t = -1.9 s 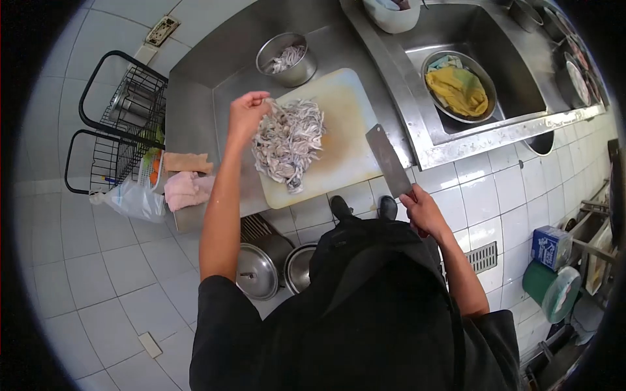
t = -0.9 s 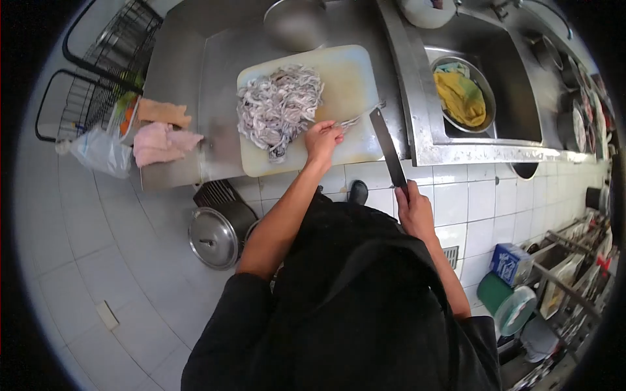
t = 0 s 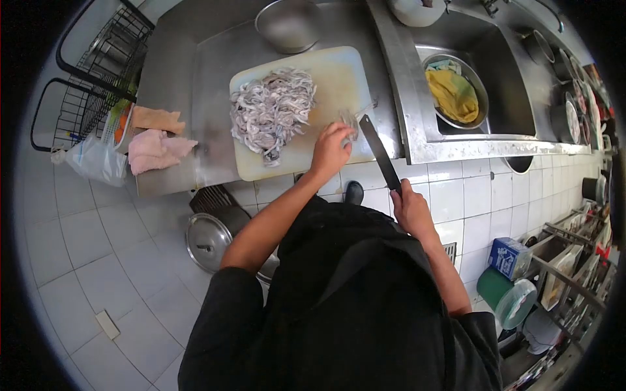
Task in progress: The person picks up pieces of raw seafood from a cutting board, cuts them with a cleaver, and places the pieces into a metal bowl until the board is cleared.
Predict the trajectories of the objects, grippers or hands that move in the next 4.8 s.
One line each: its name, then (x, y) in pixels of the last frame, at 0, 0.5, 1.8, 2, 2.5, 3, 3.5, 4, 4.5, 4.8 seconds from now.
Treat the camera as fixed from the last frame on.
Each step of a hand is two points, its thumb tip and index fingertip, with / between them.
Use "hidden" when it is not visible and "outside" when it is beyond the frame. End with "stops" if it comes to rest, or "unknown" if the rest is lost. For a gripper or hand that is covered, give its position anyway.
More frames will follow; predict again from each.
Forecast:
steel cleaver: (382, 160) (377, 167) (382, 180) (390, 187) (392, 164) (380, 141) (382, 136) (380, 140) stops
raw squid tentacle piece: (349, 125) (346, 127) (351, 127) (351, 128) (350, 120) (356, 95) (303, 24) hidden hidden hidden
left hand: (348, 141)/(350, 129) (347, 139)/(346, 134) (348, 137)/(347, 134) (345, 133)/(343, 127) (353, 124)/(353, 120) (359, 101)/(358, 97) (302, 24)/(304, 21) (325, 79)/(327, 78) (318, 53)/(317, 54) (279, 4)/outside
right hand: (394, 192)/(401, 191) (389, 197)/(396, 197) (396, 213)/(404, 211) (402, 216)/(410, 216) (395, 186)/(395, 194) (383, 162)/(383, 171) (387, 164)/(388, 172) (384, 168)/(387, 177) stops

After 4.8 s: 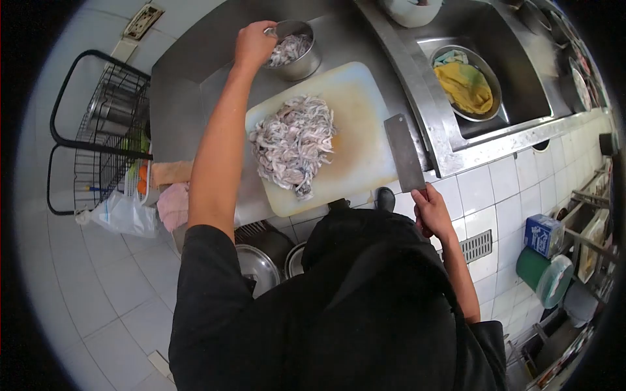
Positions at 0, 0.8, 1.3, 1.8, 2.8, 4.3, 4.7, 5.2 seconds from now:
steel cleaver: (407, 163) (409, 160) (413, 168) (415, 171) (417, 182) (408, 153) (409, 166) (415, 177)
raw squid tentacle piece: hidden (298, 181) (295, 172) (357, 112) (362, 132) (367, 151) (362, 154) (368, 140)
left hand: (274, 34)/(275, 25) (298, 186)/(295, 176) (293, 170)/(288, 164) (349, 114)/(348, 106) (355, 138)/(352, 131) (361, 154)/(355, 152) (354, 158)/(348, 152) (370, 150)/(368, 141)
right hand: (414, 191)/(416, 199) (417, 187)/(421, 193) (421, 195)/(423, 200) (422, 198)/(426, 201) (426, 211)/(431, 212) (419, 189)/(426, 187) (421, 197)/(429, 195) (427, 209)/(434, 207)

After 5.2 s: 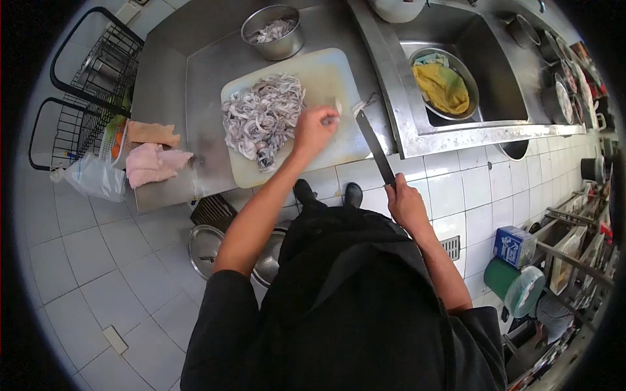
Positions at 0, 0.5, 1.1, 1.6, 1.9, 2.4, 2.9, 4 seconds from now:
steel cleaver: (379, 154) (363, 156) (374, 162) (367, 166) (370, 166) (367, 168) (363, 163) (385, 166)
left hand: (335, 124)/(334, 116) (335, 140)/(333, 133) (339, 140)/(336, 133) (337, 144)/(337, 133) (337, 137)/(336, 128) (338, 140)/(334, 132) (338, 143)/(337, 137) (341, 126)/(340, 117)
right hand: (388, 187)/(396, 187) (378, 189)/(386, 188) (388, 192)/(395, 192) (380, 197)/(387, 193) (382, 197)/(389, 195) (381, 200)/(389, 200) (375, 197)/(384, 196) (392, 196)/(395, 206)

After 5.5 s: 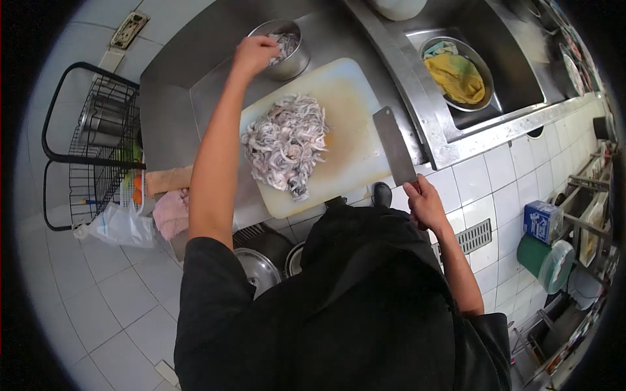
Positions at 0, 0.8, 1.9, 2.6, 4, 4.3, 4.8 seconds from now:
steel cleaver: (397, 155) (401, 156) (406, 164) (408, 167) (407, 172) (409, 174) (403, 181)
raw squid tentacle piece: hidden (271, 174) (287, 147) (321, 67) (332, 137) (366, 147) (362, 147)
left hand: (278, 51)/(273, 46) (276, 174)/(267, 171) (291, 154)/(282, 144) (320, 68)/(315, 55) (336, 139)/(327, 129) (369, 155)/(364, 141) (370, 159)/(366, 155)
right hand: (406, 185)/(412, 192) (412, 186)/(417, 187) (417, 192)/(422, 192) (419, 195)/(424, 193) (425, 203)/(432, 200) (426, 204)/(432, 201) (425, 211)/(433, 208)

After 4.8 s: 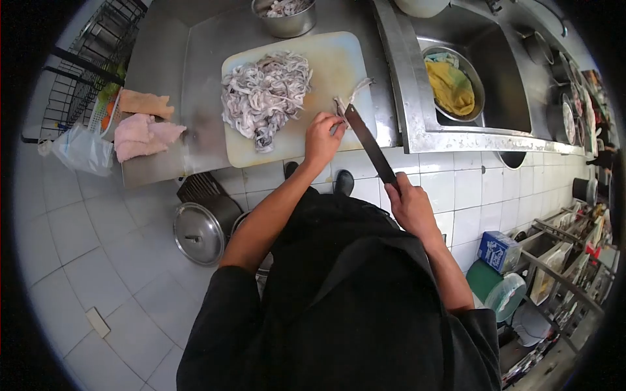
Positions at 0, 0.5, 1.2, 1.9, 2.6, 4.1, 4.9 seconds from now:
steel cleaver: (374, 152) (377, 153) (382, 167) (391, 150) (371, 107) (376, 126) (377, 130)
raw squid tentacle piece: (339, 112) (344, 111) (347, 113) (335, 92) (338, 62) hidden hidden
small raw squid piece: hidden hidden hidden hidden hidden (242, 128) (249, 31)
left hand: (344, 126)/(341, 122) (346, 128)/(344, 123) (342, 127)/(339, 124) (339, 97)/(336, 91) (342, 63)/(339, 56) (247, 128)/(238, 124) (240, 30)/(240, 26)
right hand: (390, 186)/(399, 187) (394, 186)/(402, 187) (400, 204)/(408, 201) (396, 177)/(394, 185) (379, 137)/(383, 150) (381, 157)/(387, 161) (383, 159)/(388, 162)

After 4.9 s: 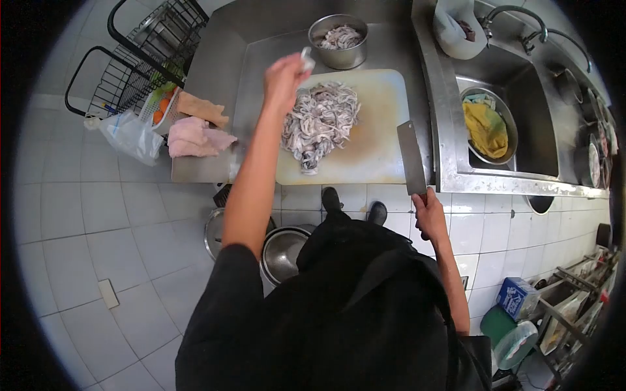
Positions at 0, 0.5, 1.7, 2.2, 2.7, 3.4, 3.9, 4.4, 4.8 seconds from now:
small raw squid piece: hidden hidden hidden (292, 140) (288, 69) hidden hidden hidden hidden
raw squid tentacle piece: hidden hidden hidden hidden hidden hidden (286, 100) (280, 94) (294, 56)
left hand: (299, 59)/(299, 55) (295, 104)/(283, 96) (285, 146)/(282, 130) (298, 145)/(292, 134) (284, 61)/(283, 56) (279, 81)/(280, 80) (284, 103)/(280, 101) (276, 92)/(271, 86) (293, 41)/(298, 31)

